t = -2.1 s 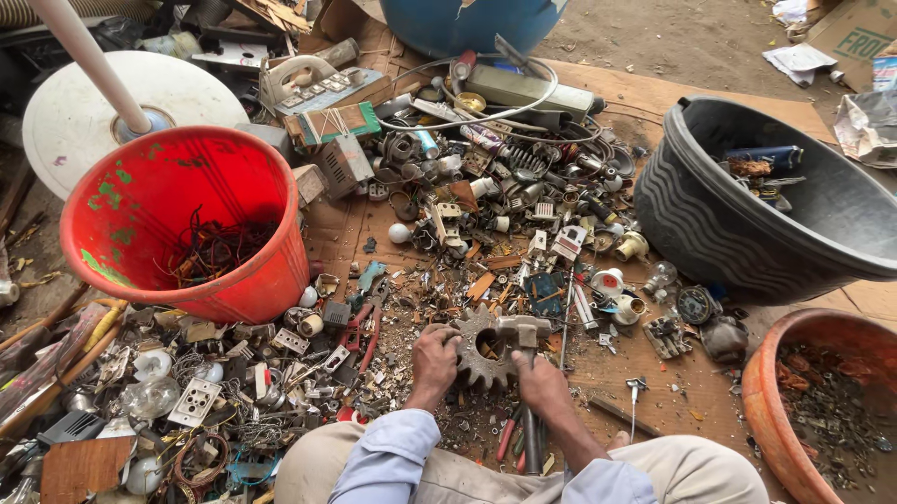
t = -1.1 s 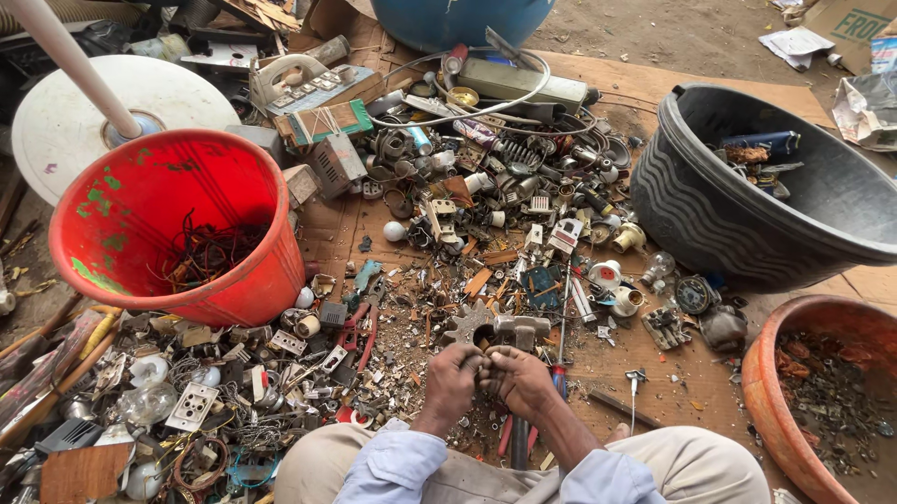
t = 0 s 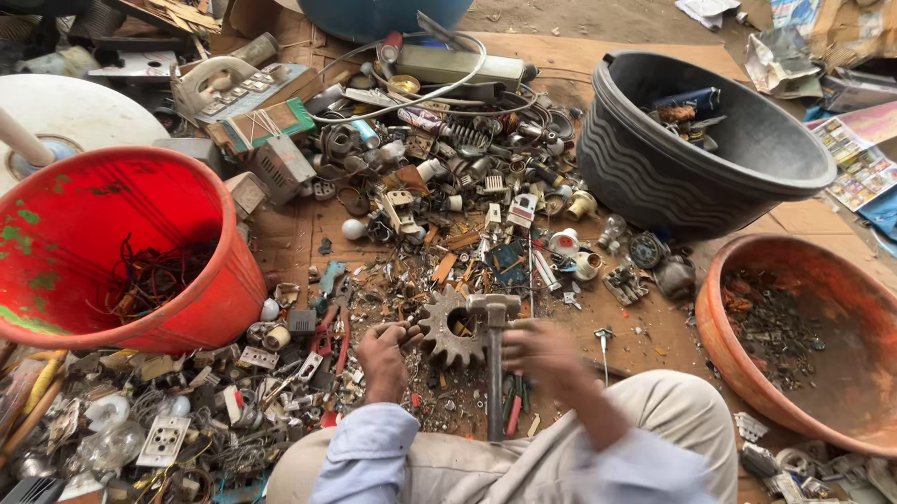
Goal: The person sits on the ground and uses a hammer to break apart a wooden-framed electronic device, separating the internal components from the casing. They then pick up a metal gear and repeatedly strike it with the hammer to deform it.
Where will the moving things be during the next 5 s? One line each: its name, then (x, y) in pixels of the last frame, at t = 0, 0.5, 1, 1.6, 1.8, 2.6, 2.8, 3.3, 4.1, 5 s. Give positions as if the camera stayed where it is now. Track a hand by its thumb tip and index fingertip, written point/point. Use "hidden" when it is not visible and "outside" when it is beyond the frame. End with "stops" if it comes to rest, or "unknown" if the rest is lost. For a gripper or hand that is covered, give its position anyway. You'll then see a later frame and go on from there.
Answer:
metal hammer: (495, 343) (495, 343) (495, 343) (495, 343) (495, 343) (495, 343) (495, 343) (495, 343) (501, 347) (476, 338)
small dark scrap piece: (408, 333) (228, 391) hidden hidden hidden hidden hidden hidden hidden hidden
small round electrical socket part: hidden hidden hidden (371, 295) (384, 315) (484, 346) (487, 350) (453, 344) (423, 340) (425, 340)
left hand: (398, 328)/(397, 322) (248, 368)/(244, 370) (384, 268)/(371, 266) (373, 288)/(372, 283) (390, 312)/(390, 306) (290, 353)/(292, 346) (277, 373)/(276, 365) (426, 344)/(428, 337) (407, 334)/(410, 343) (412, 337)/(415, 351)
right hand: (514, 326)/(514, 327) (700, 298)/(708, 289) (494, 385)/(494, 361) (485, 379)/(485, 356) (475, 377)/(475, 341) (481, 346)/(472, 342) (485, 346)/(470, 347) (478, 359)/(475, 329) (490, 365)/(496, 358) (481, 362)/(486, 337)

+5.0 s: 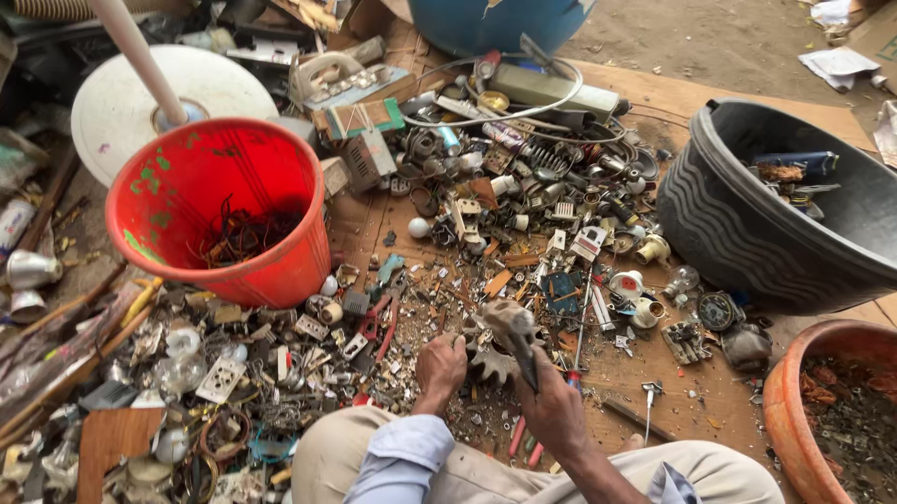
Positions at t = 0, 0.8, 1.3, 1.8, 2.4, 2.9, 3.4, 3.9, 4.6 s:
metal hammer: (521, 350) (521, 346) (524, 345) (524, 345) (529, 352) (542, 348) (539, 348) (523, 333) (505, 354)

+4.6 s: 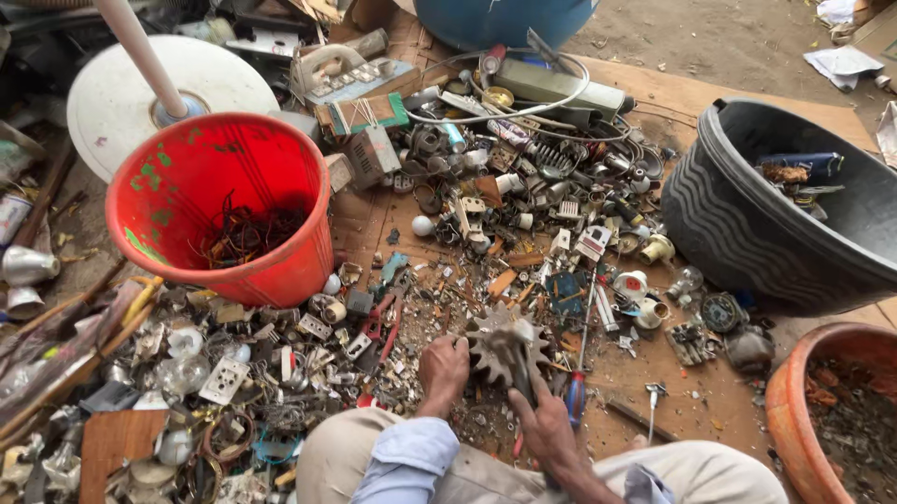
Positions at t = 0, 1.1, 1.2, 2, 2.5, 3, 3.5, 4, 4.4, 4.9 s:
metal hammer: (519, 364) (523, 431) stops
small round electrical socket part: (472, 343) (481, 342) (481, 339) (501, 348) (435, 330) (425, 330) (411, 327) (353, 339) (372, 358) (493, 444)
left hand: (459, 342)/(461, 355) (472, 338)/(475, 343) (471, 336)/(477, 343) (503, 344)/(503, 343) (438, 314)/(444, 312) (420, 305)/(424, 301) (407, 303)/(413, 299) (340, 320)/(344, 313) (359, 347)/(362, 342) (482, 424)/(480, 406)
right hand: (514, 392)/(526, 370) (487, 349)/(494, 341) (492, 346)/(494, 338) (519, 336)/(510, 339) (545, 328)/(540, 335) (481, 342)/(487, 344) (517, 321)/(515, 325) (740, 382)/(729, 374) (684, 407)/(697, 397) (511, 458)/(520, 419)

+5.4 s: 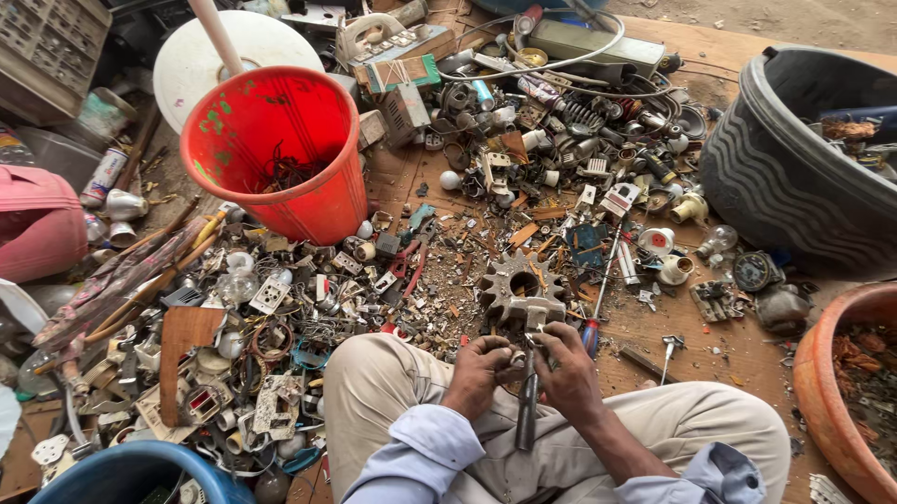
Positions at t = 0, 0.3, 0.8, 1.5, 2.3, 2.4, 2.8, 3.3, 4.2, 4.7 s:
metal hammer: (530, 371) (530, 371) (537, 348) (549, 285) (540, 287) (540, 292) (556, 294) (556, 299) (529, 290) (530, 293)
small round electrical socket part: (516, 358) (517, 323) (492, 286) (492, 285) (493, 282) (494, 286) (490, 287) (491, 287) (494, 292) (495, 295)
left hand: (506, 348)/(507, 342) (499, 334)/(502, 332) (483, 285)/(486, 280) (491, 279)/(494, 282) (488, 283)/(491, 285) (489, 283)/(491, 285) (489, 283)/(488, 283) (489, 281)/(491, 286) (495, 289)/(493, 291) (496, 288)/(493, 291)
right hand: (534, 351)/(537, 333) (531, 329)/(534, 312) (534, 332)/(544, 334) (540, 308)/(554, 286) (535, 310)/(549, 290) (534, 311)/(550, 290) (546, 306)/(549, 309) (544, 309)/(546, 307) (529, 308)/(546, 285) (532, 316)/(544, 299)

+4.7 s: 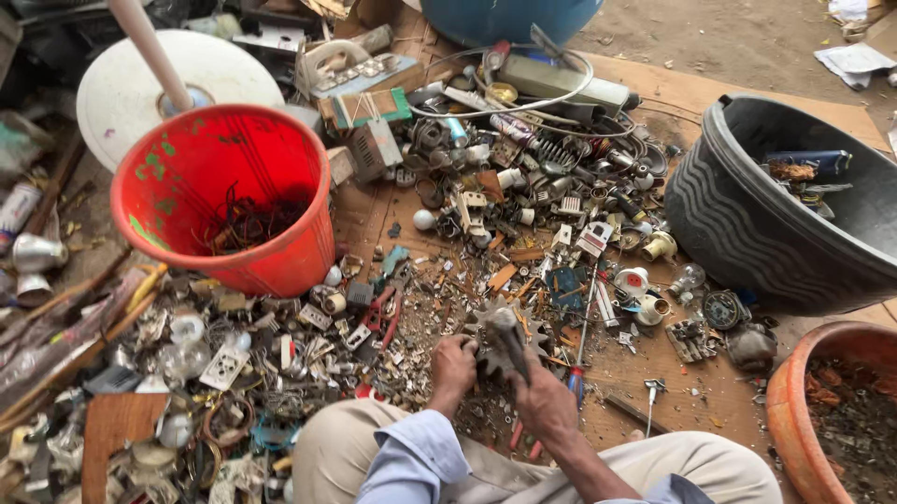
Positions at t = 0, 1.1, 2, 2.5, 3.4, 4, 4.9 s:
metal hammer: (512, 346) (519, 334) (508, 361) (533, 351) (526, 412) (532, 408) (532, 408)
left hand: (473, 338)/(470, 340) (475, 339)/(472, 337) (470, 337)/(468, 335) (474, 342)/(475, 342) (476, 348)/(476, 345) (474, 352)/(474, 349) (482, 363)/(482, 360)
right hand: (515, 372)/(525, 351) (517, 362)/(531, 333) (510, 381)/(519, 353) (526, 371)/(532, 353) (519, 371)/(532, 379) (485, 325)/(493, 326) (483, 329)/(485, 330)

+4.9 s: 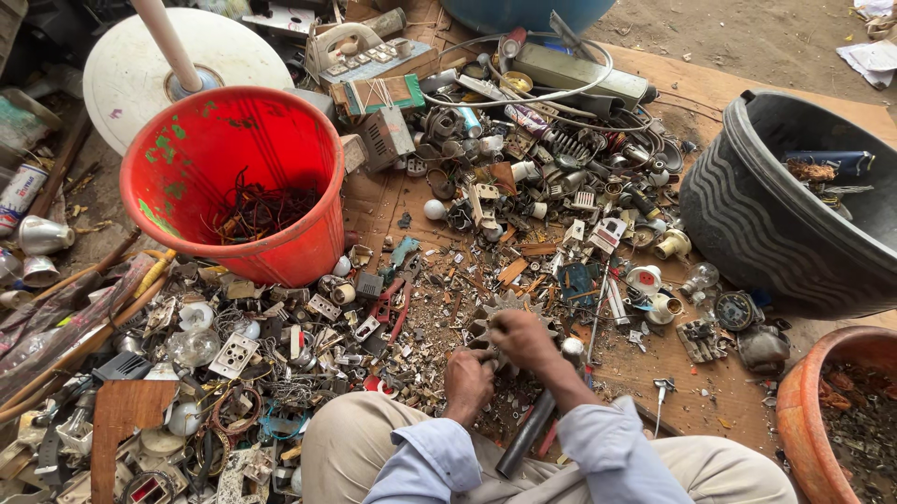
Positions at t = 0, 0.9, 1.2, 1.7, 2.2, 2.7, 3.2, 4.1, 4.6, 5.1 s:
metal hammer: (542, 406) (542, 406) (544, 406) (568, 395) (534, 351) (534, 348) (547, 346) (528, 359) (521, 365) (522, 354)
small round electrical socket part: (488, 354) (477, 346) (472, 349) (476, 340) (476, 338) (473, 341) (472, 336) (470, 346) (467, 353) (469, 338)
left hand: (492, 363)/(491, 360) (481, 344)/(480, 347) (473, 351)/(473, 348) (464, 345)/(465, 341) (462, 342)/(465, 342) (460, 344)/(465, 349) (461, 346)/(463, 342) (458, 348)/(463, 349) stops
right hand: (494, 329)/(495, 329) (809, 383)/(814, 381) (547, 403)/(563, 392) (546, 399)/(572, 387) (529, 380)/(539, 375) (533, 372)/(541, 366) (539, 370)/(544, 369) (526, 376)/(537, 365) (520, 385)/(533, 378) (526, 384)/(538, 371)

